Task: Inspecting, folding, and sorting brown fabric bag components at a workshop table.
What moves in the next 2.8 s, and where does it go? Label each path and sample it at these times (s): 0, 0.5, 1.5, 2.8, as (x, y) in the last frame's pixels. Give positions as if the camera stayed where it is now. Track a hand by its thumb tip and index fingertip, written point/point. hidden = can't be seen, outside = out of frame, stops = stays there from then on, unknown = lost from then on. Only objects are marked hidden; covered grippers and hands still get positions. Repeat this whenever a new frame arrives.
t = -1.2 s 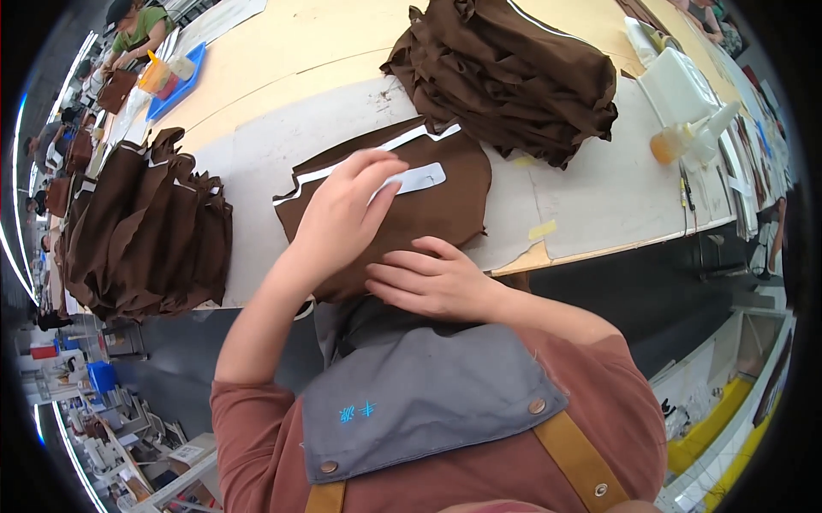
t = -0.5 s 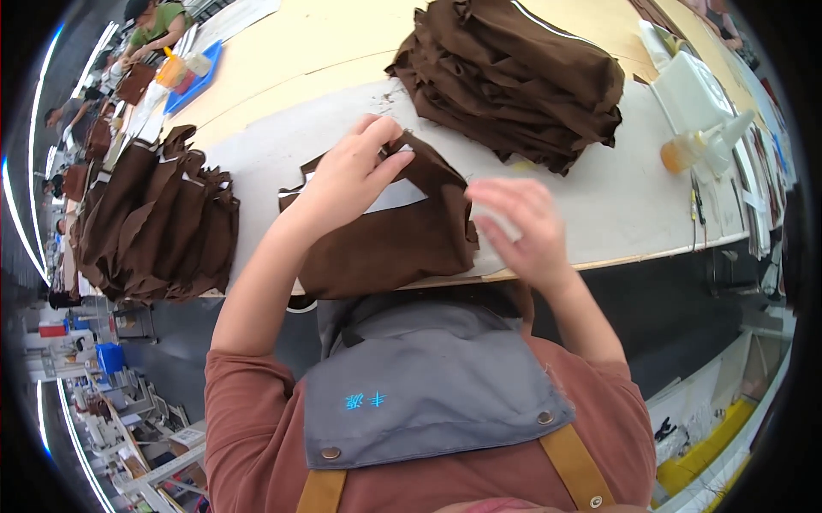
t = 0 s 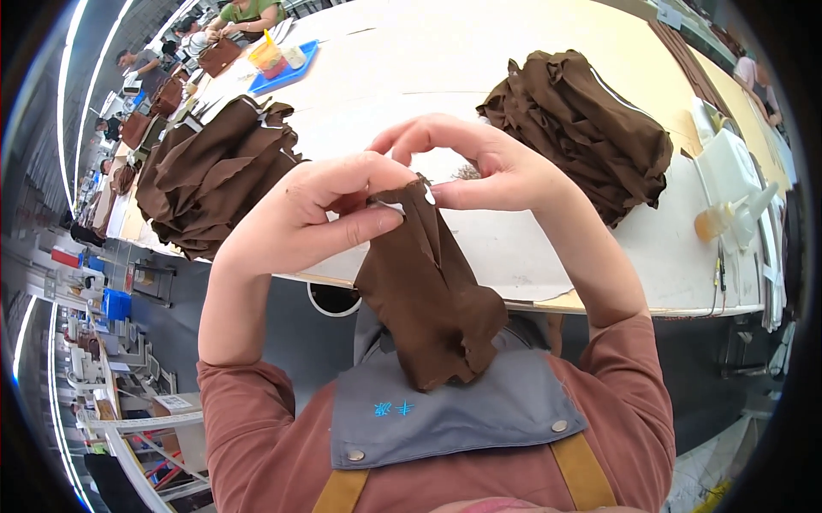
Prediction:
brown fabric piece with white tape: (430, 289) (387, 267) (395, 307) (399, 304)
left hand: (390, 220)/(405, 190) (334, 171)/(342, 145) (370, 231)/(369, 229) (379, 228)/(386, 247)
right hand: (437, 200)/(391, 163) (399, 184)/(429, 154) (402, 217)/(416, 218) (424, 231)/(417, 233)

